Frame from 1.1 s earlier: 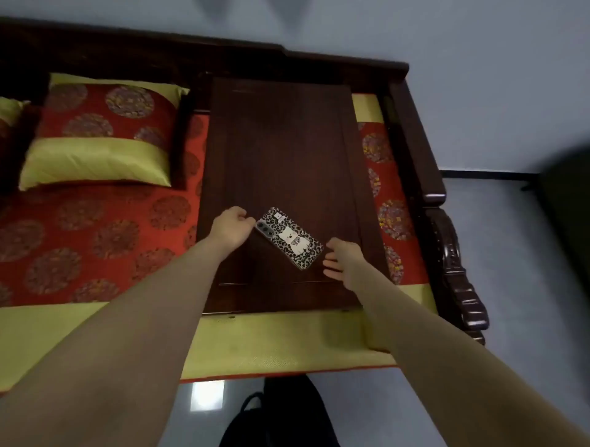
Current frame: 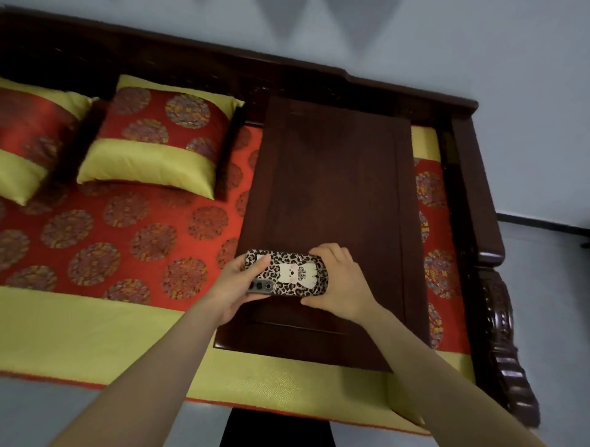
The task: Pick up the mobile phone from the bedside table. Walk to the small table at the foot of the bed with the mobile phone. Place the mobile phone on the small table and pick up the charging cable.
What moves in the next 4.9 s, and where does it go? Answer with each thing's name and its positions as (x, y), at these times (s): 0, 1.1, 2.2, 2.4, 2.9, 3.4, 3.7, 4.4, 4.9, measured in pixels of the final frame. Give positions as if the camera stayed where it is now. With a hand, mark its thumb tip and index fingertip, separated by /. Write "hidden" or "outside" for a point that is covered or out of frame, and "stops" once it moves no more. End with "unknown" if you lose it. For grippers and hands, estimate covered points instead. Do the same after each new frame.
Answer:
phone in leopard-print case: (287, 274) outside hidden outside outside outside outside outside outside
left hand: (271, 258)/(273, 259) outside unknown
right hand: (302, 302)/(309, 252) outside unknown

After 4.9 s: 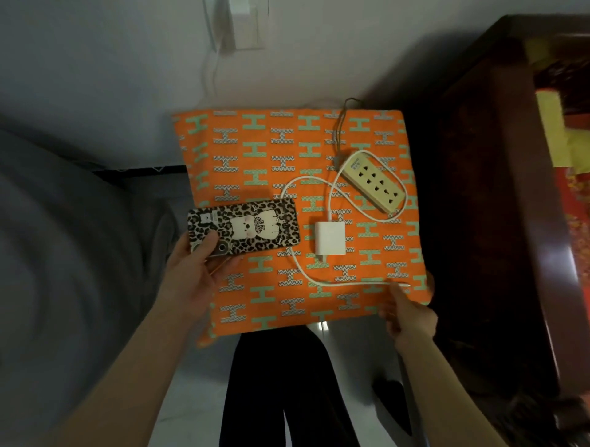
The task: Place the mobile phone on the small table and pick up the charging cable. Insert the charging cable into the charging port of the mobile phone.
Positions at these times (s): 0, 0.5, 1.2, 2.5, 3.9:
phone in leopard-print case: (243, 227) (242, 226) (252, 229) (229, 236) (282, 225)
white charging cable: (300, 179) (302, 183) (306, 182) (293, 188) (320, 198)
white charger adapter: (330, 238) (330, 238) (330, 238) (328, 235) (388, 172)
left hand: (217, 234)/(216, 221) (214, 238)/(221, 227) (221, 241)/(233, 227) (206, 223)/(214, 206) (348, 180)/(366, 152)
right hand: (391, 281)/(394, 299) (366, 212)/(369, 209) (331, 221)/(330, 221) (311, 230)/(337, 222) (379, 177)/(386, 160)

